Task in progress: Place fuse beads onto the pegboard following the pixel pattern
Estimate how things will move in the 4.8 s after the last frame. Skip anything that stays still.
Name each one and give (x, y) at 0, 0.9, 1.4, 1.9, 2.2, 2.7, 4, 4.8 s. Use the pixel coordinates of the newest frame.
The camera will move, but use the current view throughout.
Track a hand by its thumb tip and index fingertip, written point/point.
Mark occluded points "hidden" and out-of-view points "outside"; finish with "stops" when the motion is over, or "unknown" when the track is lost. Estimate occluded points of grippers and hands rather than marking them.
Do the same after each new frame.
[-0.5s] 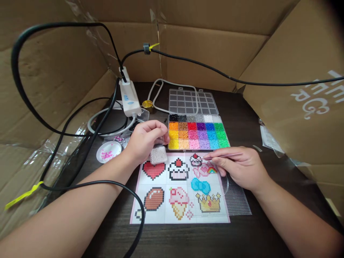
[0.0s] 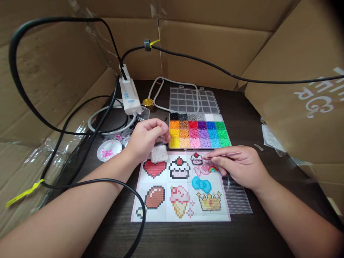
pink metal tweezers: (221, 156) (221, 155) (221, 155) (221, 155) (220, 156) (222, 153) (218, 143) (224, 144)
right hand: (210, 158)/(205, 158) (209, 158)/(205, 158) (209, 158)/(205, 158) (210, 158)/(205, 158) (209, 158)/(204, 157) (210, 157)/(206, 155) (207, 144)/(204, 143) (211, 145)/(208, 144)

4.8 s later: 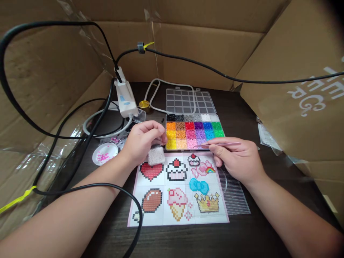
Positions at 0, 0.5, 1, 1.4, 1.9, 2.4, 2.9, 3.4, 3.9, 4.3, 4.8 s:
pink metal tweezers: (220, 145) (218, 154) (218, 155) (219, 153) (219, 143) (217, 142) (217, 142) (217, 143) (222, 156) stops
right hand: (208, 146)/(205, 145) (207, 157)/(204, 158) (207, 158)/(203, 160) (208, 157)/(205, 157) (208, 143)/(204, 142) (206, 143)/(203, 144) (205, 143)/(202, 144) (206, 143)/(203, 143) (210, 158)/(205, 159) stops

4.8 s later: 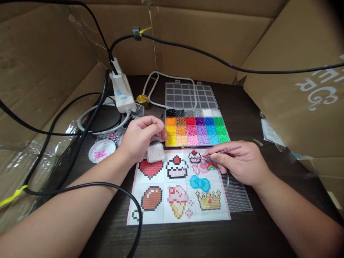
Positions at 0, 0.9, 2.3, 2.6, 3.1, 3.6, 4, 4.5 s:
pink metal tweezers: (221, 151) (225, 136) (220, 139) (224, 138) (223, 151) (220, 151) (220, 151) (223, 139)
right hand: (209, 154)/(204, 155) (212, 138)/(208, 138) (209, 140)/(206, 142) (211, 138)/(209, 142) (210, 153)/(206, 155) (208, 154)/(204, 156) (208, 154)/(204, 155) (210, 139)/(206, 139)

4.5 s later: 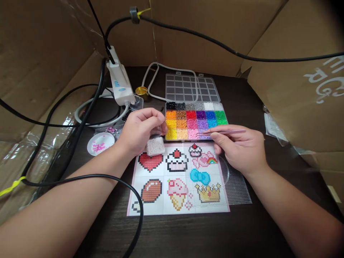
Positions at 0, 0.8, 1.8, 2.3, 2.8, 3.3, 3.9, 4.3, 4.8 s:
pink metal tweezers: (224, 132) (219, 131) (222, 143) (222, 143) (222, 143) (222, 143) (224, 132) (221, 132) (218, 131)
right hand: (211, 133)/(207, 132) (208, 132)/(204, 134) (209, 147)/(204, 147) (208, 147)/(204, 147) (208, 147)/(204, 147) (209, 146)/(204, 146) (211, 133)/(206, 132) (207, 133)/(204, 133) (207, 133)/(204, 134)

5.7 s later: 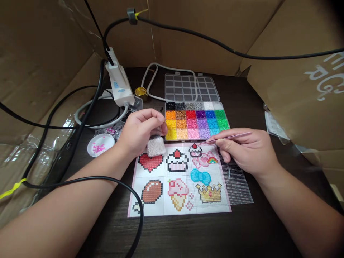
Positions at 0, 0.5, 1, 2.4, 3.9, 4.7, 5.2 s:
pink metal tweezers: (229, 138) (223, 142) (223, 142) (224, 142) (218, 131) stops
right hand: (214, 139)/(209, 140) (210, 146)/(205, 146) (210, 146)/(205, 146) (212, 145)/(207, 146) (207, 132)/(203, 134) stops

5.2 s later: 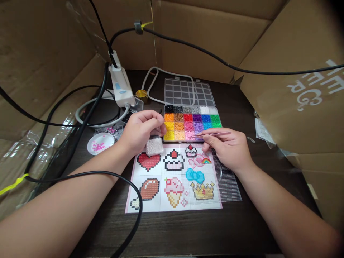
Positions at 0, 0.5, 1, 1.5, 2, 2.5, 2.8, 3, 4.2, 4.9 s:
pink metal tweezers: (213, 134) (213, 134) (222, 132) (216, 135) (211, 135) (212, 135) (212, 135) (213, 134) stops
right hand: (202, 135)/(200, 136) (203, 135)/(200, 137) (209, 134)/(206, 134) (204, 135)/(200, 135) (200, 136)/(196, 137) (201, 136)/(198, 136) (201, 135)/(197, 136) (201, 135)/(198, 135) (202, 134)/(199, 136) (204, 134)/(201, 135)

